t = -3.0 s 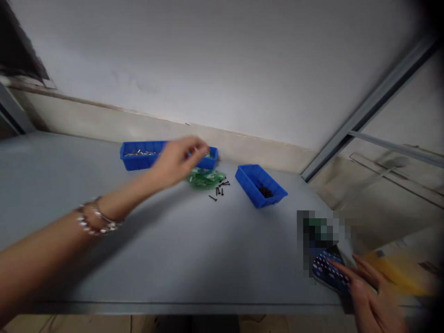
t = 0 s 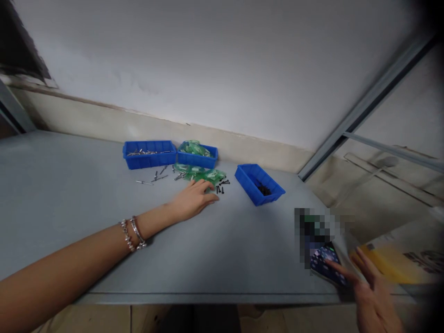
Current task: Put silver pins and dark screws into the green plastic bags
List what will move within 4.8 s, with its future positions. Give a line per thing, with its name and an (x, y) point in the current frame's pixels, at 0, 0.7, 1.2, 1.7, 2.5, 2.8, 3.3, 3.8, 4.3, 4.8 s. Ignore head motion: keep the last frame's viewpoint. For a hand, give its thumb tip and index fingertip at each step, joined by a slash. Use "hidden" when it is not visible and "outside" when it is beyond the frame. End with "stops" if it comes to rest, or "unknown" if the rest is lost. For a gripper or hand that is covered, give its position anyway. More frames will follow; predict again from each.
right hand: (352, 280)/(331, 265) (354, 278)/(334, 268) (349, 282)/(331, 271) (358, 277)/(341, 268) (329, 270)/(317, 253) (341, 270)/(333, 257) (339, 271)/(329, 254) (334, 271)/(322, 252) (332, 262)/(317, 246) (332, 259)/(317, 244)

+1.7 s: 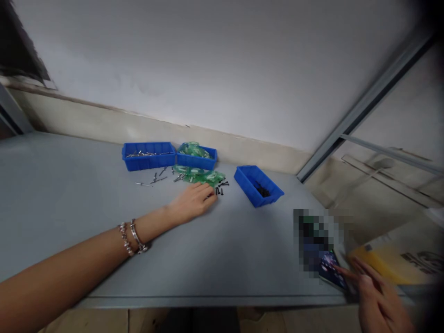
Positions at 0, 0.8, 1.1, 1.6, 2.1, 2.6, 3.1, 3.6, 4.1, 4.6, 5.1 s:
right hand: (357, 278)/(339, 270) (328, 271)/(316, 255) (340, 272)/(332, 258) (337, 273)/(327, 256) (333, 272)/(321, 253) (331, 263)/(316, 247) (330, 260)/(315, 246) (341, 271)/(327, 259) (356, 277)/(335, 268) (342, 275)/(325, 260) unknown

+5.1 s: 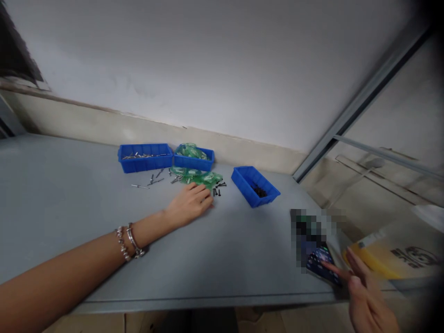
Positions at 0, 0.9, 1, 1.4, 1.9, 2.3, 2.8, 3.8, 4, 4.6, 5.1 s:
dark screw: hidden hidden hidden (214, 199) (207, 191) (209, 191) (211, 192) (211, 192) (223, 183) hidden hidden
left hand: (215, 202)/(207, 202) (210, 199)/(211, 199) (210, 199)/(210, 199) (213, 196)/(212, 197) (208, 189)/(206, 189) (210, 190)/(206, 200) (210, 191)/(207, 197) (210, 192)/(208, 198) (207, 191)/(208, 192) (199, 193)/(202, 189) (205, 193)/(207, 190)

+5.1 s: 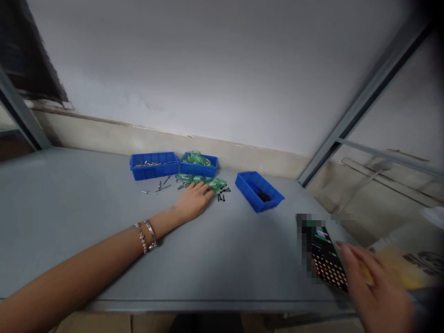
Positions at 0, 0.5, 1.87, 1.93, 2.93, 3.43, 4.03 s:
dark screw: hidden hidden hidden (215, 196) (209, 209) (207, 205) (215, 213)
left hand: (210, 198)/(212, 195) (222, 202)/(218, 204) (214, 193)/(221, 189) (211, 196)/(217, 194) (207, 207)/(207, 206) (209, 209)/(206, 209) (214, 217)/(212, 213)
right hand: (342, 254)/(333, 246) (341, 268)/(322, 258) (351, 260)/(338, 256) (350, 260)/(335, 254) (345, 260)/(332, 251) (334, 261)/(319, 252) (270, 223)/(264, 224)

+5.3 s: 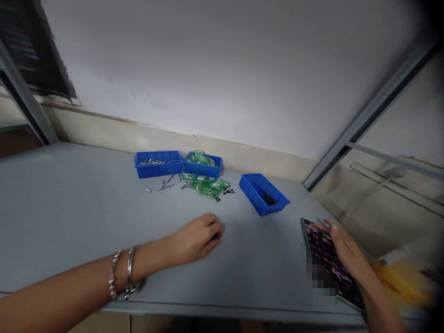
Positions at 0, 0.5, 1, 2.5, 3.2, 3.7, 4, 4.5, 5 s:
dark screw: (221, 240) (219, 235) hidden (224, 222) (225, 226) (225, 228) (225, 228) (221, 215) (215, 207)
left hand: (218, 240)/(220, 240) (216, 233)/(213, 234) (220, 229)/(215, 231) (222, 223)/(219, 223) (222, 225)/(220, 227) (223, 225)/(221, 229) (223, 226)/(221, 228) (218, 215)/(216, 212) (213, 206)/(210, 204)
right hand: (329, 227)/(314, 232) (334, 231)/(319, 235) (358, 284)/(350, 266) (356, 295)/(352, 268) (351, 285)/(329, 269) unknown

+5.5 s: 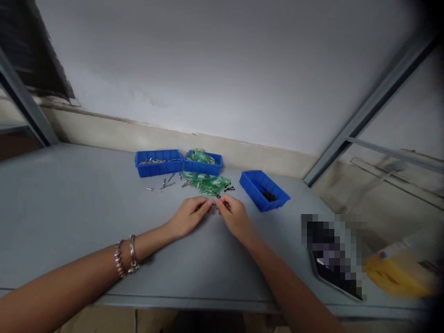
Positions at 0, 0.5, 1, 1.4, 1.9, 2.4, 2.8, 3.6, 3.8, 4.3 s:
left hand: (213, 201)/(208, 214) (214, 202)/(209, 213) (213, 201)/(207, 213) (213, 200)/(207, 213) (213, 200)/(209, 211) (213, 201)/(209, 211) (213, 200)/(209, 212) (215, 206)/(217, 209) (215, 206)/(217, 210) (216, 212)/(217, 212)
right hand: (215, 199)/(219, 210) (214, 199)/(217, 213) (215, 198)/(218, 212) (215, 199)/(219, 210) (215, 198)/(218, 212) (216, 198)/(219, 211) (215, 200)/(216, 209) (274, 181)/(272, 183) (310, 200)/(308, 193) (354, 246)/(347, 239)

